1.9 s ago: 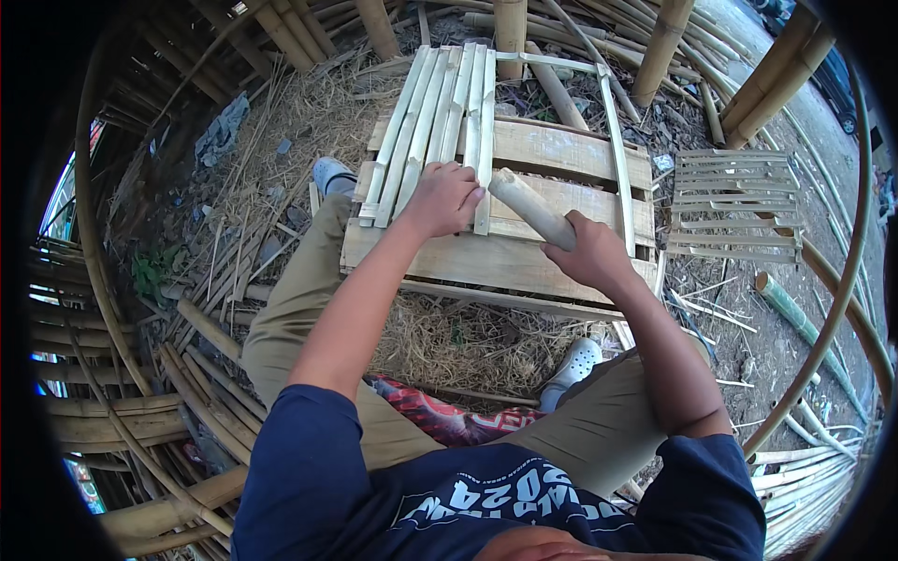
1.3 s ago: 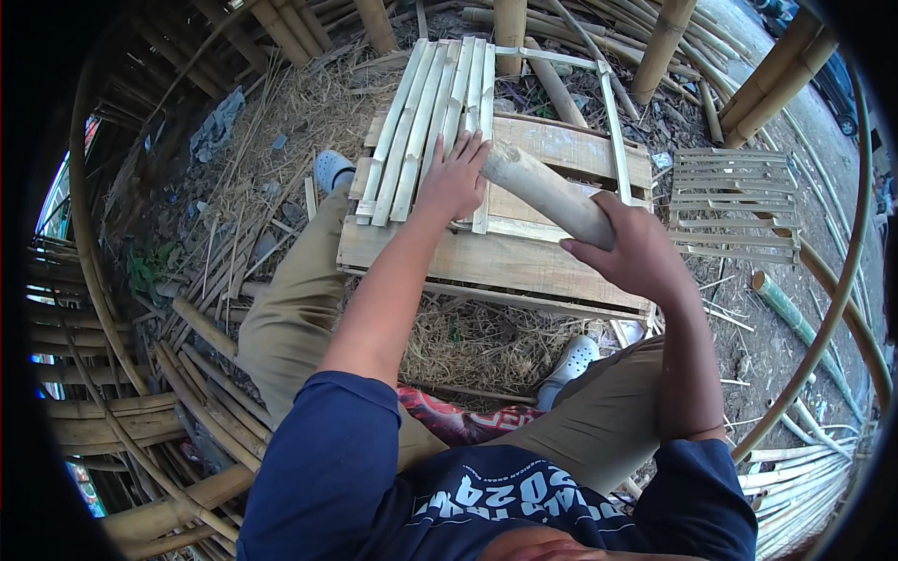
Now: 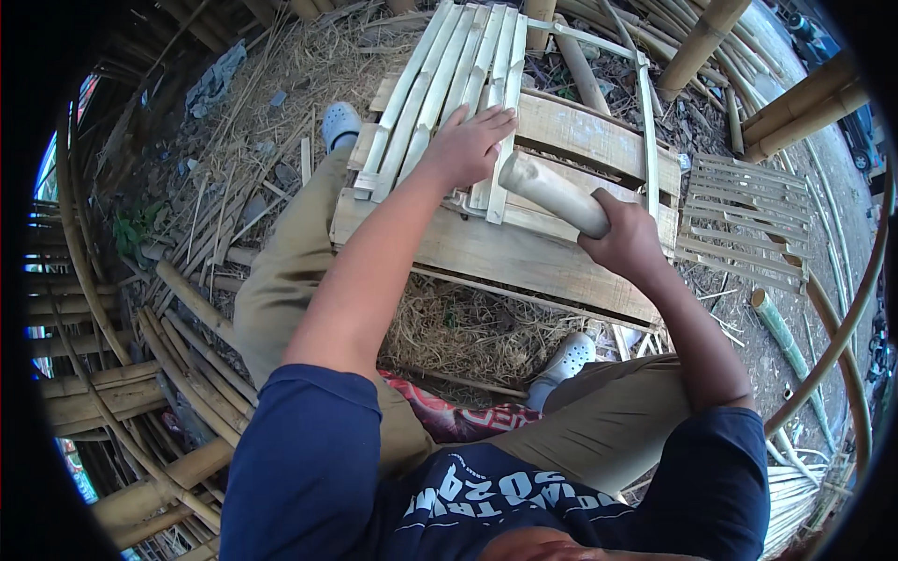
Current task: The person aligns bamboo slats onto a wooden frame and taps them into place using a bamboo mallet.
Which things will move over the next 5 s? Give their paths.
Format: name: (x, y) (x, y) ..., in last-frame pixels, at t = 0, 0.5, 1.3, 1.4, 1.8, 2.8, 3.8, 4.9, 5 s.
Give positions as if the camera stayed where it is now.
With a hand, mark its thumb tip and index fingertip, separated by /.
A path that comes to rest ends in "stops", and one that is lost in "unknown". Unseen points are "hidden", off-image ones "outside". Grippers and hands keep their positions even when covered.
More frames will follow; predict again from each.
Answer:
bamboo mallet: (558, 196) (556, 185) (492, 164) (491, 164) (483, 177) (481, 173) (482, 174) (482, 168) (489, 168)
right hand: (586, 234)/(593, 210) (569, 226)/(586, 200) (491, 221)/(529, 182) (491, 220)/(528, 182) (497, 224)/(523, 185) (491, 218)/(520, 181) (494, 219)/(520, 178) (494, 214)/(524, 176) (502, 219)/(532, 180)

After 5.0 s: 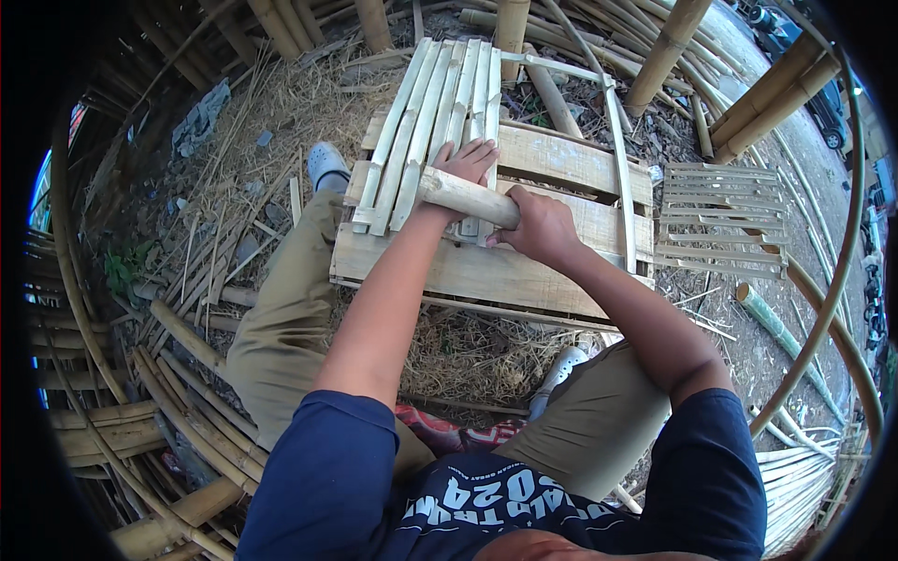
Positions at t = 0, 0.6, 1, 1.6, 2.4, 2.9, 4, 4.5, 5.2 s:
bamboo mallet: (474, 199) (575, 261) (553, 267) (525, 271) (532, 251) (531, 288) (531, 274) stops
right hand: (490, 245)/(514, 207) (568, 309)/(587, 297) (555, 309)/(568, 287) (533, 311)/(555, 294) (540, 296)/(561, 279) (543, 329)/(565, 311) (538, 315)/(563, 303) stops

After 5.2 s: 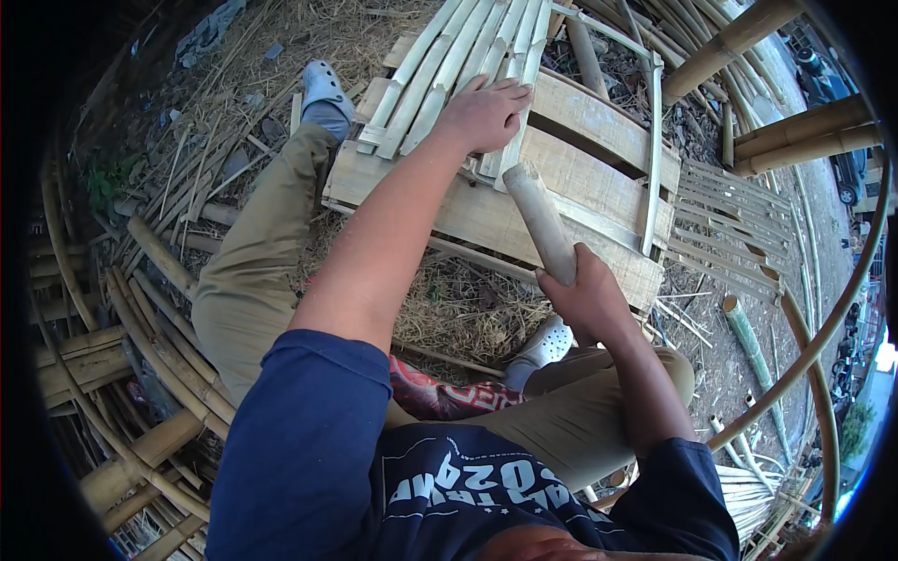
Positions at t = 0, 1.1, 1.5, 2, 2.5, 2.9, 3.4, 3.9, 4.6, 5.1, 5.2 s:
bamboo mallet: (544, 227) (544, 226) (556, 211) (542, 236) (539, 224) (537, 238) (541, 229) (548, 218) (621, 227) (546, 237) (529, 239)
left hand: (513, 114)/(529, 95) (524, 109)/(531, 94) (522, 99)/(528, 90) stops

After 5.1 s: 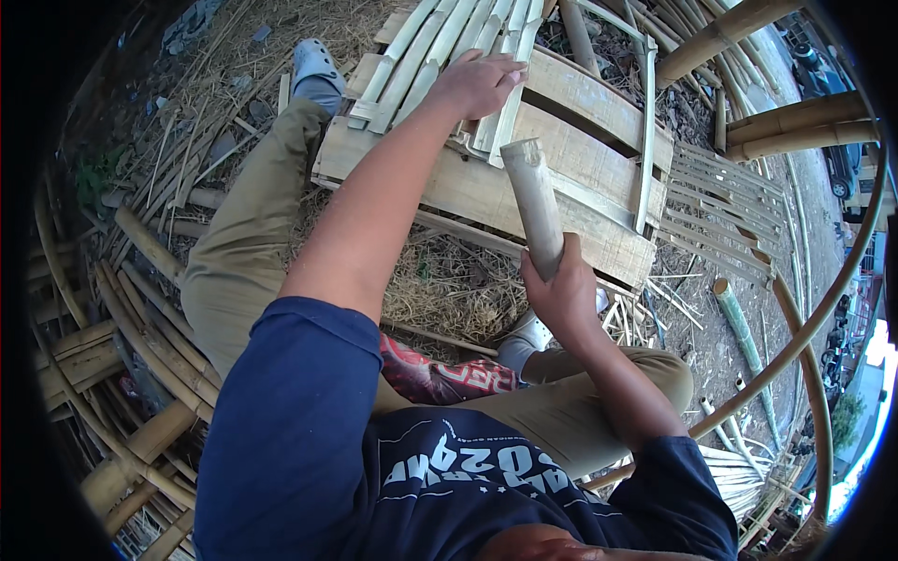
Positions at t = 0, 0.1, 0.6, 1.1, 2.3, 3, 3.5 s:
bamboo mallet: (537, 212) (520, 213) (518, 221) (491, 205) (513, 207) (508, 205) (518, 203)
left hand: (514, 74)/(522, 65) (515, 74)/(522, 66) (514, 75)/(518, 63) (522, 72)/(528, 70) (511, 100)/(525, 81) (510, 98)/(524, 80) (503, 96)/(522, 79)
right hand: (523, 257)/(553, 250) (525, 256)/(555, 250) (501, 261)/(530, 261) (468, 248)/(497, 254) (477, 236)/(504, 246) (475, 235)/(500, 249) (491, 234)/(515, 246)

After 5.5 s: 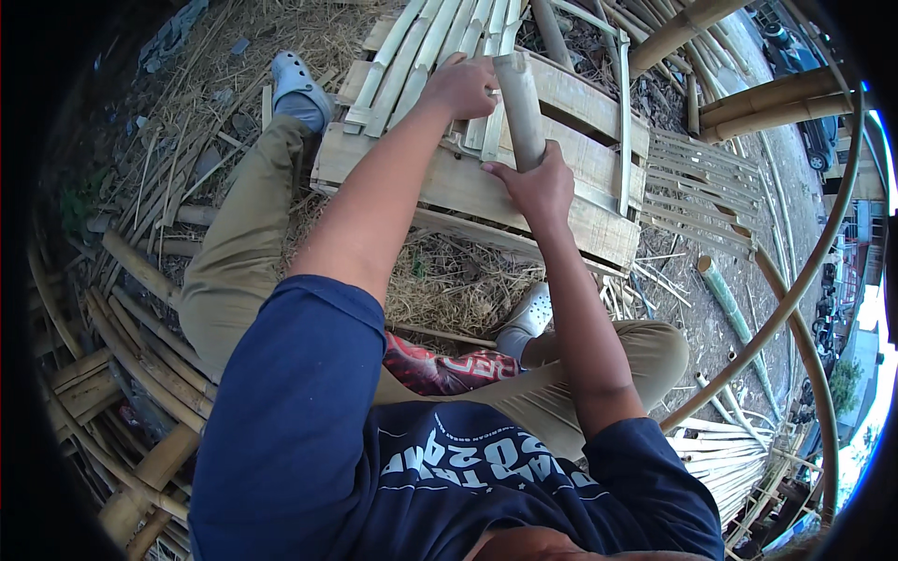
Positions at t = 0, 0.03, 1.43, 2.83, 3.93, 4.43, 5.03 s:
bamboo mallet: (522, 116) (521, 116) (532, 162) (536, 170) (520, 184) (516, 189) (514, 198)
pale bamboo slat: (507, 48) (507, 48) (500, 67) stops
right hand: (482, 168)/(537, 158) (481, 168)/(536, 158) (573, 162)/(567, 148) (525, 223)/(543, 211) (519, 231)/(541, 219) (520, 237)/(546, 222) (520, 245)/(542, 228)

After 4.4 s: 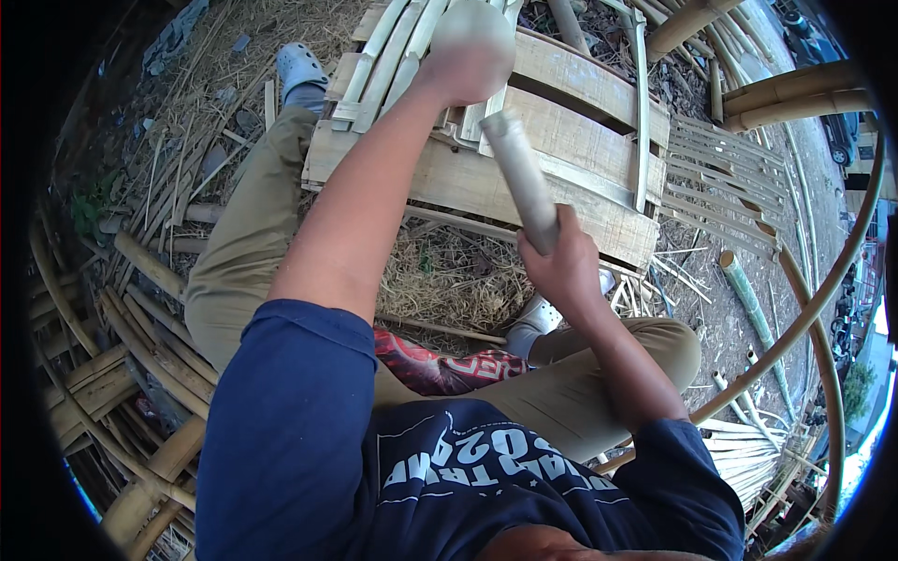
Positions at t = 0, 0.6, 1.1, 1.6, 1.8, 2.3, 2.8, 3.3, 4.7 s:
bamboo mallet: (523, 185) (522, 195) (543, 171) (559, 165) (537, 194) (535, 193) (574, 174) (526, 196) (531, 191)
right hand: (526, 239)/(557, 222) (527, 245)/(552, 228) (538, 228)/(563, 210) (546, 218)/(572, 197) (533, 247)/(557, 224) (518, 248)/(536, 236) (540, 242)/(562, 232) (529, 246)/(556, 232) (527, 239)/(557, 228)

